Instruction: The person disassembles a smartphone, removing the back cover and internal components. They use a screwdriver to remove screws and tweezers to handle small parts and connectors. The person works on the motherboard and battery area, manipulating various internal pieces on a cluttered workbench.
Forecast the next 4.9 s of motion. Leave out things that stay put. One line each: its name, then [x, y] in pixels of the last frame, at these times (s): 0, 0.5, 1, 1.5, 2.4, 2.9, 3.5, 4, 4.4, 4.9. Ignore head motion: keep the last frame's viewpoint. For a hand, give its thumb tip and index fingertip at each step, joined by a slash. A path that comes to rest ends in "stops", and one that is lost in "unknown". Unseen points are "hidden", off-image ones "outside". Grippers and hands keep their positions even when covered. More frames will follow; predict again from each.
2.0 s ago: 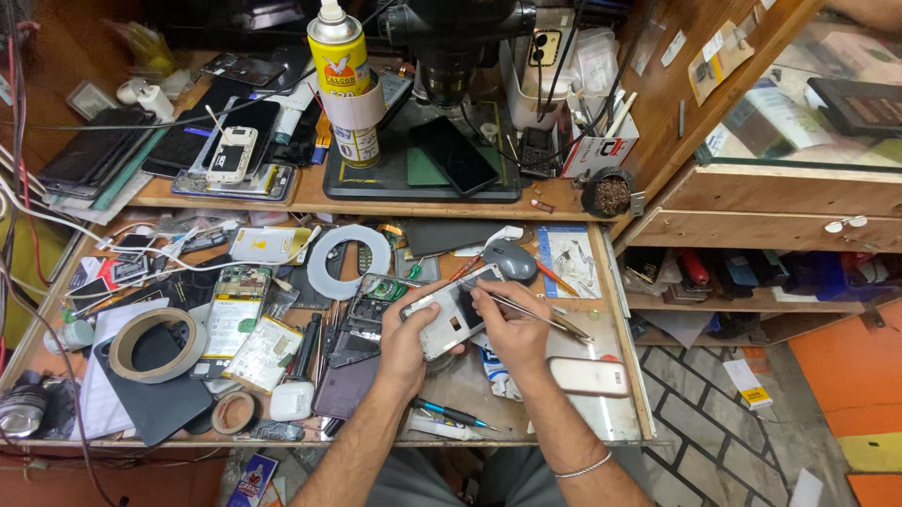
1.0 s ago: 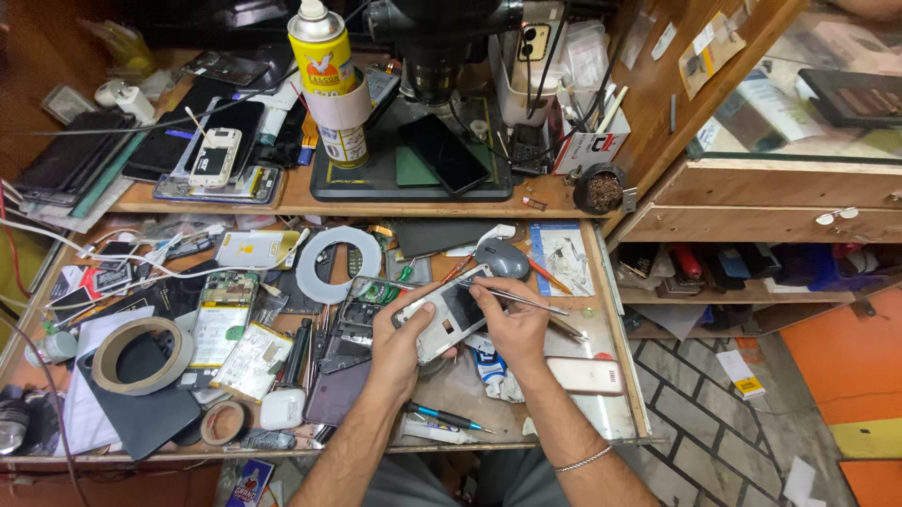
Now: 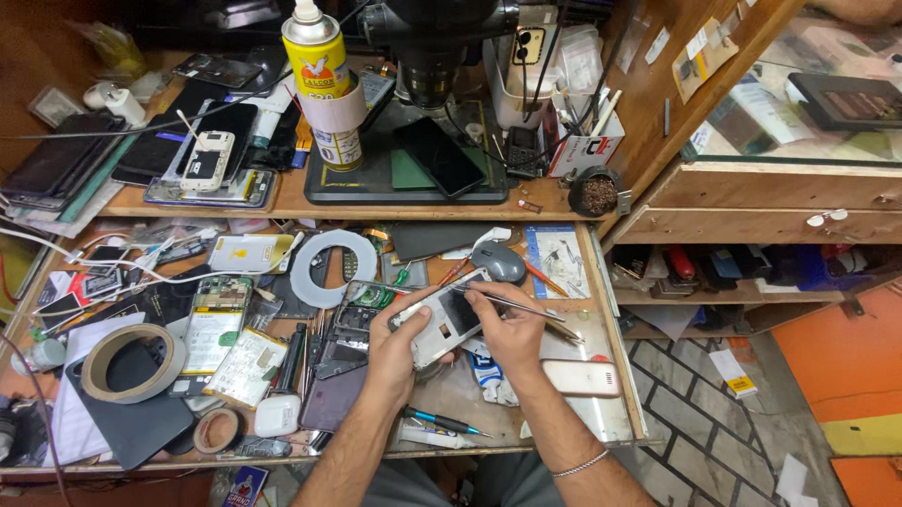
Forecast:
silver smartphone frame with black patch: [443, 320] [442, 320] [448, 318] [437, 323] [418, 359] [414, 368] stops
metal tweezers: [514, 304] [513, 305] [542, 302] [520, 306] [491, 327] [475, 344] [472, 339] [468, 339] stops
left hand: [428, 310]/[439, 292] [427, 309]/[437, 291] [430, 312]/[442, 293] [412, 328]/[429, 289] [405, 346]/[403, 329] [411, 347]/[424, 327] stops
right hand: [472, 296]/[474, 285] [472, 295]/[475, 284] [498, 285]/[499, 276] [480, 296]/[476, 285] [451, 321]/[450, 310] [435, 339]/[434, 329] [427, 337]/[428, 325] stops

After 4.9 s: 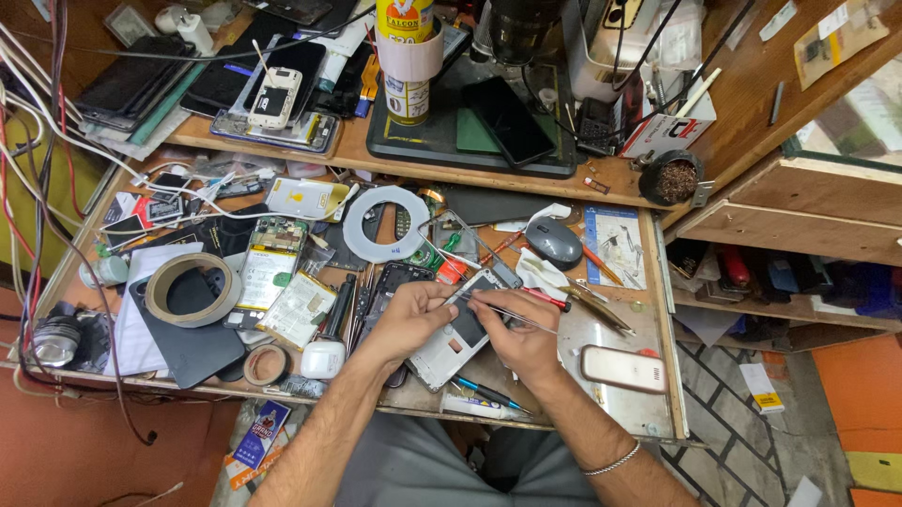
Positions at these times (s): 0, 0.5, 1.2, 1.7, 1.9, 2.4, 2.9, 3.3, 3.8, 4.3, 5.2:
metal tweezers: [513, 315] [513, 314] [513, 312] [518, 307] [518, 304] [530, 305] [530, 311] [528, 309] [525, 308] [527, 310] [532, 311]

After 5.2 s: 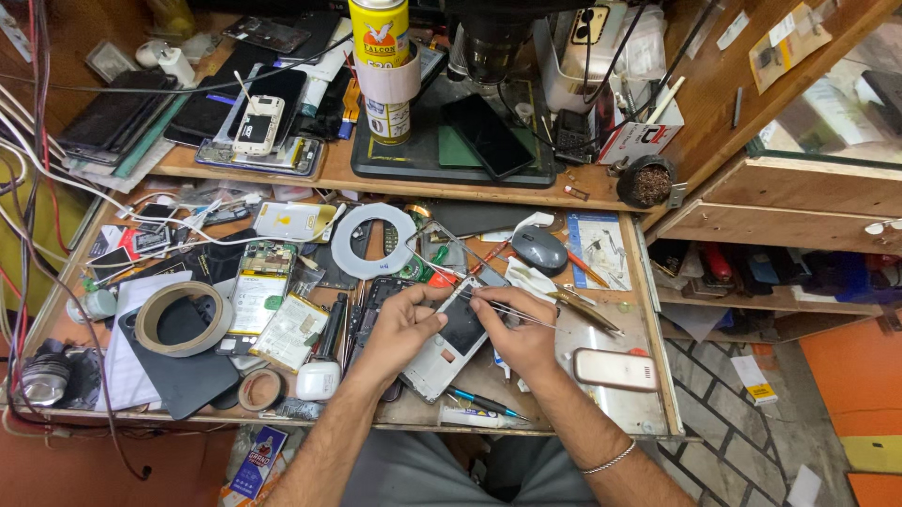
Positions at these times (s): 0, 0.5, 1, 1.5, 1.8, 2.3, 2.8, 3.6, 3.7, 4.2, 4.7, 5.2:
silver smartphone frame with black patch: [450, 341] [448, 341] [447, 342] [448, 340] [452, 330] [462, 351] [453, 355] [445, 364] stops
metal tweezers: [519, 314] [516, 319] [517, 319] [521, 323] [533, 309] [532, 311] [526, 320] [526, 324] stops
left hand: [445, 318]/[452, 294] [444, 317]/[449, 300] [443, 318]/[449, 301] [444, 315]/[447, 297] [447, 318]/[447, 278] [460, 302]/[473, 267] [450, 297]/[470, 263] [459, 317]/[480, 274] [458, 318]/[481, 276] [457, 317]/[479, 276] [460, 326]/[482, 281] [462, 319]/[479, 274]
right hand: [477, 302]/[479, 292] [474, 307]/[477, 296] [475, 307]/[476, 295] [478, 302]/[481, 291] [496, 293]/[500, 277] [490, 297]/[488, 283] [484, 305]/[480, 295] stops

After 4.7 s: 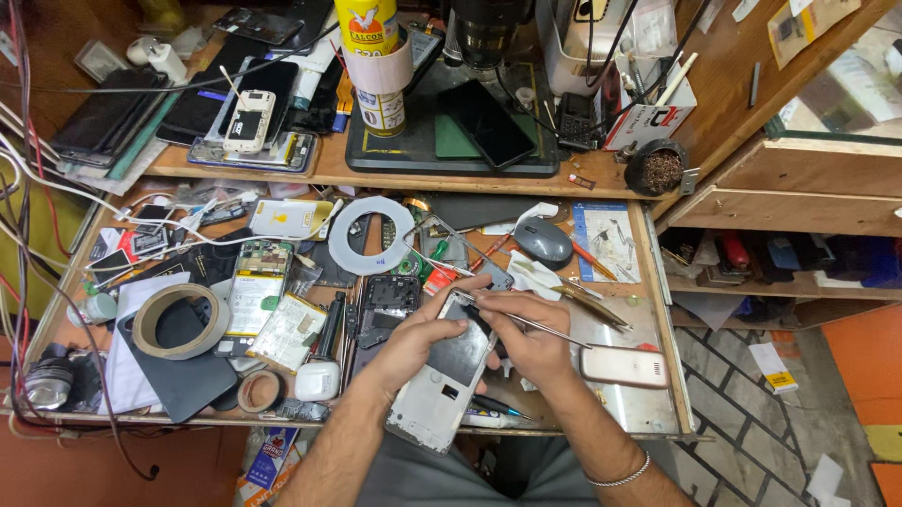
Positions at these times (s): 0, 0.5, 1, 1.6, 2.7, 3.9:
silver smartphone frame with black patch: [443, 370] [445, 368] [448, 367] [445, 368] [399, 315] [456, 321]
crumpled white tissue: [528, 384] [528, 384] [528, 384] [528, 384] [528, 384] [455, 266]
left hand: [463, 326]/[485, 277] [464, 319]/[481, 271] [465, 320]/[483, 274] [462, 323]/[484, 273] [366, 252]/[406, 225] [391, 265]/[458, 237]
right hand: [486, 312]/[482, 300] [487, 309]/[486, 299] [486, 311]/[484, 299] [491, 307]/[493, 289] [563, 326]/[569, 321] [522, 300]/[504, 260]

